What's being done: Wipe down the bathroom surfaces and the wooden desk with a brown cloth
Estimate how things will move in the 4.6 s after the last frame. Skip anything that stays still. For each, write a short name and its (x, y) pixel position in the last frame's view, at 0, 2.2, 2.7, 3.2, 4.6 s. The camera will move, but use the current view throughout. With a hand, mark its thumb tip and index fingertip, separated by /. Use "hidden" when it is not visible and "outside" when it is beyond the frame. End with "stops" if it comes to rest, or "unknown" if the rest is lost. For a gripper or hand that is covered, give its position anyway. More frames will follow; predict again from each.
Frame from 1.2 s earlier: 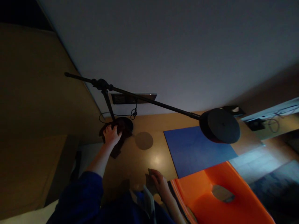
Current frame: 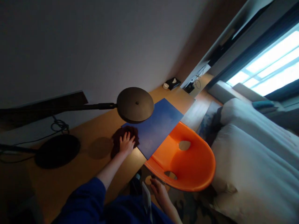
brown cloth: (124, 138) hidden hidden (124, 140) (87, 197)

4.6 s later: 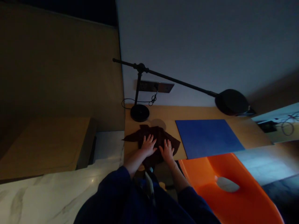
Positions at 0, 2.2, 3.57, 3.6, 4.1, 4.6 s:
brown cloth: (154, 141) (260, 90) (84, 78) (86, 91) (148, 133) (211, 134)
right hand: (160, 146)/(165, 140) (269, 106)/(262, 92) (94, 83)/(86, 80) (101, 95)/(94, 93) (150, 139)/(147, 133) (205, 138)/(206, 133)

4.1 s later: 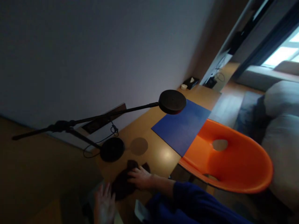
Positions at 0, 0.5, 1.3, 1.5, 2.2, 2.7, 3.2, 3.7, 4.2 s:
brown cloth: (128, 179) (182, 129) (191, 94) (175, 94) (190, 96) (191, 120) (226, 139) (259, 130) hidden
right hand: (134, 185)/(128, 180) (180, 137)/(178, 130) (186, 94)/(187, 94) (171, 98)/(170, 97) (190, 99)/(189, 98) (190, 127)/(190, 126) (235, 144)/(231, 141) (265, 130)/(258, 129) unknown

